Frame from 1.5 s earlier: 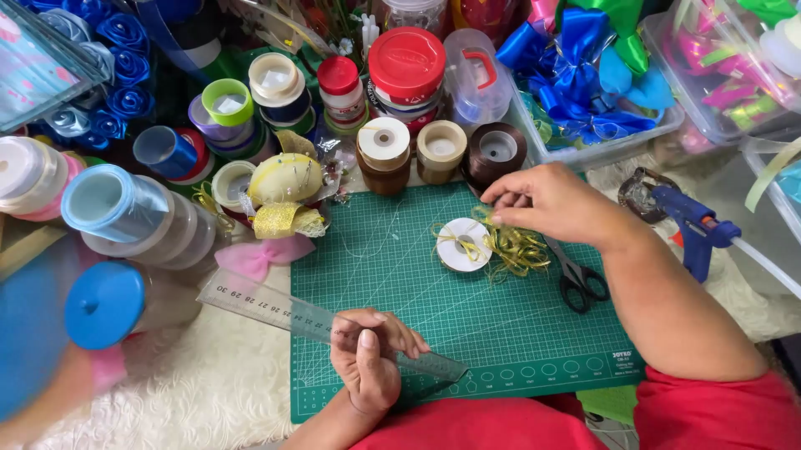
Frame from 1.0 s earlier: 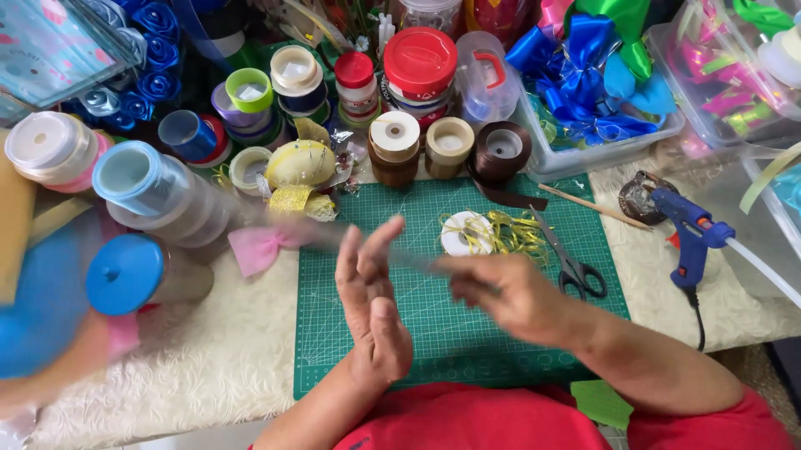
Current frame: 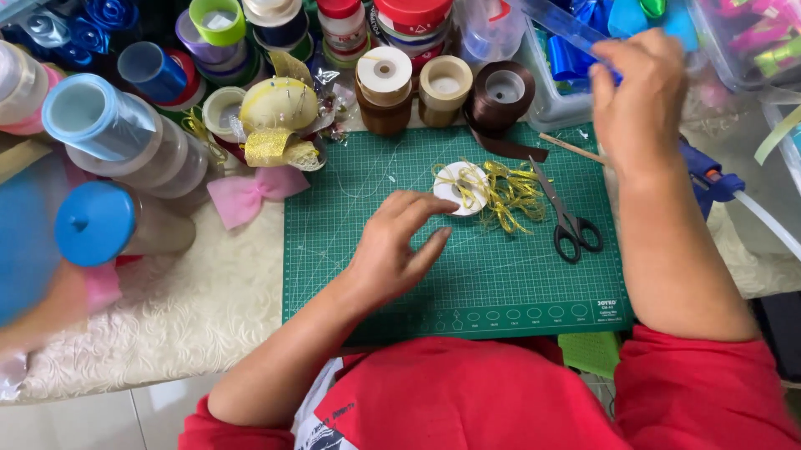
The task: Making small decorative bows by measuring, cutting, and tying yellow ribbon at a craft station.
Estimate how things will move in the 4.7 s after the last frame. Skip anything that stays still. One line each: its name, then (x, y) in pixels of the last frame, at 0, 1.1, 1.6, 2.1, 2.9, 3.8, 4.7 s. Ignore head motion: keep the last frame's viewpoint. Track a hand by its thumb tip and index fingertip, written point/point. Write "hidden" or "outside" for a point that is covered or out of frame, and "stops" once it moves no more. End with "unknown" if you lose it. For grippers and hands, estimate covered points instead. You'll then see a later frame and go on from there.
white spool of gold ribbon: (461, 189) (412, 211) (379, 200) (385, 203) (394, 208) (394, 208) (389, 201)
tangled bunch of gold ribbon: (511, 194) (525, 149) (505, 189) (525, 175) (472, 132) (440, 168) (457, 154)
small gold ribbon loop: hidden (439, 208) (456, 205) (453, 188) (416, 217) hidden hidden
left hand: (448, 230)/(454, 208) (411, 222)/(422, 193) (440, 223)/(443, 190) (429, 195)/(430, 187) (429, 148)/(444, 143) (397, 130)/(414, 112) (390, 251)/(383, 159)
right hand: (597, 64)/(598, 40) (520, 146)/(517, 120) (503, 194)/(508, 178) (536, 185)/(537, 171) (493, 132)/(499, 124) (447, 175)/(450, 159) (490, 173)/(470, 131)

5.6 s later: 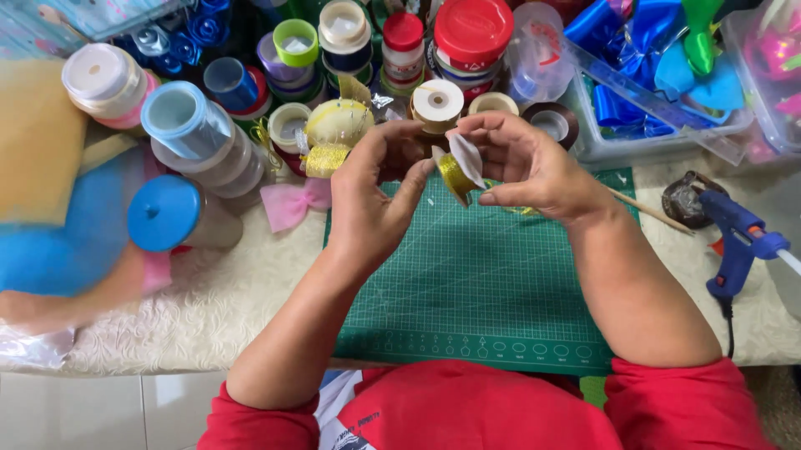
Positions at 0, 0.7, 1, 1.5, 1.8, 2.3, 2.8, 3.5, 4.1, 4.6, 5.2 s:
white spool of gold ribbon: (459, 165) (494, 111) (511, 102) (514, 104) (502, 113) (486, 116) (512, 97) (495, 138) (436, 241) stops
length of gold ribbon: hidden hidden hidden hidden hidden hidden hidden (408, 158) (409, 100) (389, 85) (472, 142)
left hand: (428, 162)/(421, 121) (469, 153)/(453, 90) (429, 142)/(430, 101) (425, 113)/(429, 104) (497, 160)/(456, 120) (450, 143)/(439, 100) (444, 144)/(451, 105) (414, 203)/(409, 203) (425, 110)/(423, 112) (277, 65)/(278, 81) (465, 151)/(486, 131)
right hand: (474, 204)/(460, 123) (484, 162)/(512, 76) (503, 149)/(536, 57) (508, 156)/(538, 66) (494, 167)/(524, 73) (479, 148)/(514, 95) (510, 135)/(559, 55) (493, 157)/(507, 105) (435, 158)/(420, 143) (535, 99)/(532, 97) (478, 188)/(472, 183)

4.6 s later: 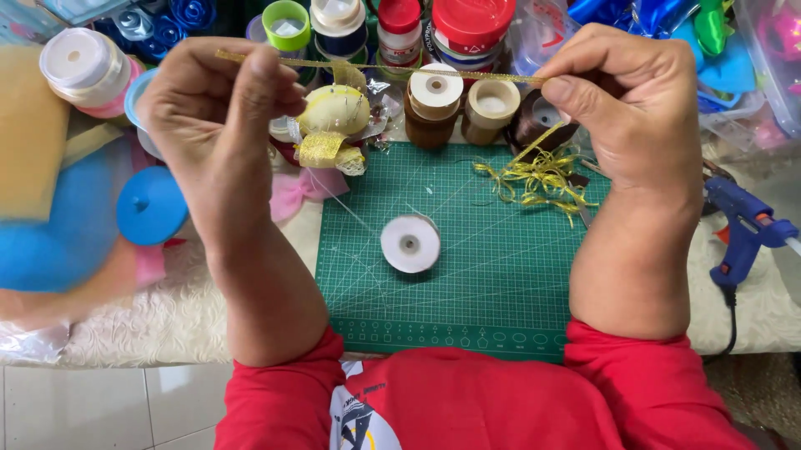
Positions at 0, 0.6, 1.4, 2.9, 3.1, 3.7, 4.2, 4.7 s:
length of gold ribbon: (388, 69) (477, 129) (471, 65) (395, 96) (371, 74) (479, 170) (364, 80) (477, 154)
left hand: (266, 48)/(268, 65) (470, 139)/(492, 117) (421, 97)/(445, 108) (372, 66)/outside (340, 39)/outside (465, 193)/(522, 175) (354, 60)/outside (466, 193)/(490, 157)
right hand: (544, 82)/(541, 79) (483, 179)/(477, 173) (519, 43)/(517, 42) (431, 125)/(422, 126) (437, 178)/(426, 169) (518, 66)/(509, 80) (428, 158)/(422, 160) (578, 49)/(555, 70)

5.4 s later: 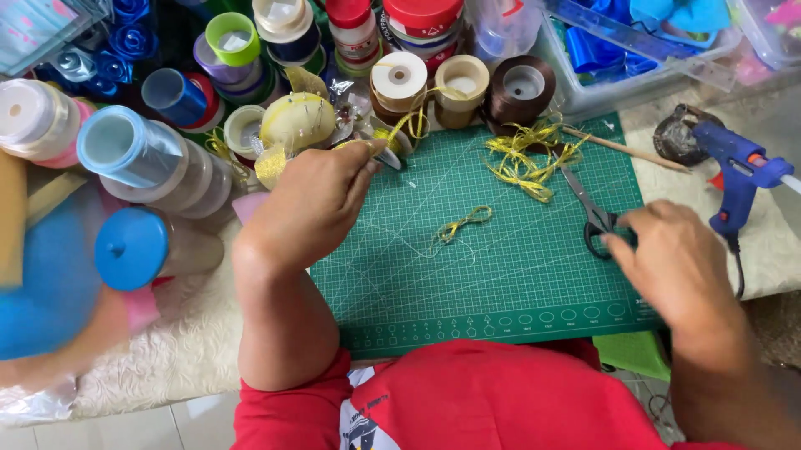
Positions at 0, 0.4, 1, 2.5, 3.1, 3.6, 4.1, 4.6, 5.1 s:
black-handled scissors: (596, 216) (633, 240) (505, 260) (614, 254) stops
thin wooden stick: (625, 150) (625, 150) (625, 150) (581, 133) (709, 21) outside (604, 12) stops
length of gold ribbon: (382, 140) (336, 149) (377, 174) (180, 142) (174, 153) (254, 105) (357, 87) (365, 79) (366, 66)
left hand: (373, 166)/(378, 161) (376, 166)/(378, 166) (423, 198)/(408, 220) (134, 137)/(159, 40) (123, 149)/(157, 49) (203, 78)/(253, 6) (358, 85)/(398, 29) (380, 88)/(432, 36) (383, 78)/(421, 23)
right hand: (605, 239)/(625, 226) (651, 275)/(666, 255) (525, 307)/(519, 288) (616, 144)/(605, 137) (745, 4)/outside outside (377, 115)/(394, 130) (399, 124)/(396, 104) (400, 106)/(403, 111)

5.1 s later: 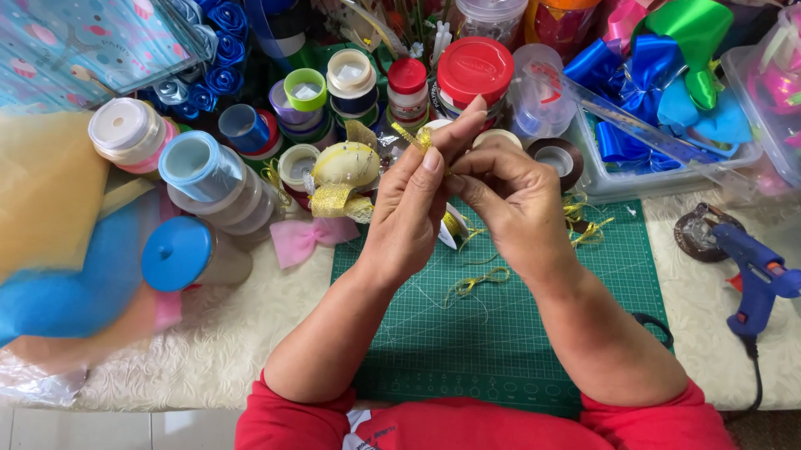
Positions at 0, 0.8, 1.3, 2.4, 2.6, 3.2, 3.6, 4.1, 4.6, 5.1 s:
length of gold ribbon: (423, 141) (492, 138) (491, 159) (470, 168) (468, 171) (474, 242) (473, 249) (460, 262) (455, 252) (435, 187)
left hand: (438, 156)/(475, 116) (453, 158)/(438, 105) (436, 163)/(421, 80) (464, 178)/(432, 80) (462, 188)/(433, 82) (461, 231)/(476, 191) (453, 231)/(468, 220) (444, 245)/(463, 232) (435, 229)/(456, 143) (447, 275)/(459, 144)
right hand: (445, 176)/(447, 181) (525, 159)/(528, 151) (552, 167)/(547, 152) (477, 186)/(469, 180) (473, 190)/(475, 191) (473, 219)/(457, 194) (466, 224)/(464, 229) (455, 238)/(450, 224) (453, 224)/(447, 224) (452, 187)/(449, 183)

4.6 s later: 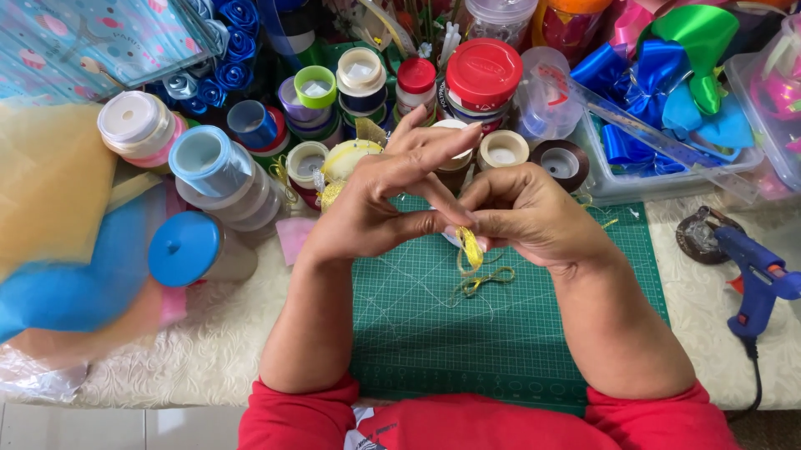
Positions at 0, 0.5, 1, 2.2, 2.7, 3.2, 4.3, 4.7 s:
length of gold ribbon: (469, 247) (450, 183) (469, 175) (216, 102) (313, 125) (337, 132) (361, 166) (363, 160)
needle with white thread: hidden hidden hidden (386, 152) hidden hidden (374, 140) (390, 144)
left hand: (452, 224)/(475, 139) (462, 270)/(476, 141) (468, 179)/(464, 178) (200, 124)/(213, 129) (294, 131)/(300, 137) (321, 135)/(328, 147) (342, 165)/(348, 168) (339, 162)/(348, 163)
right hand: (466, 221)/(459, 221) (464, 184)/(461, 181) (467, 176)/(474, 172) (395, 148)/(390, 149) (363, 161)/(359, 163) (353, 157)/(362, 164) (381, 120)/(387, 126) (393, 130)/(400, 123)

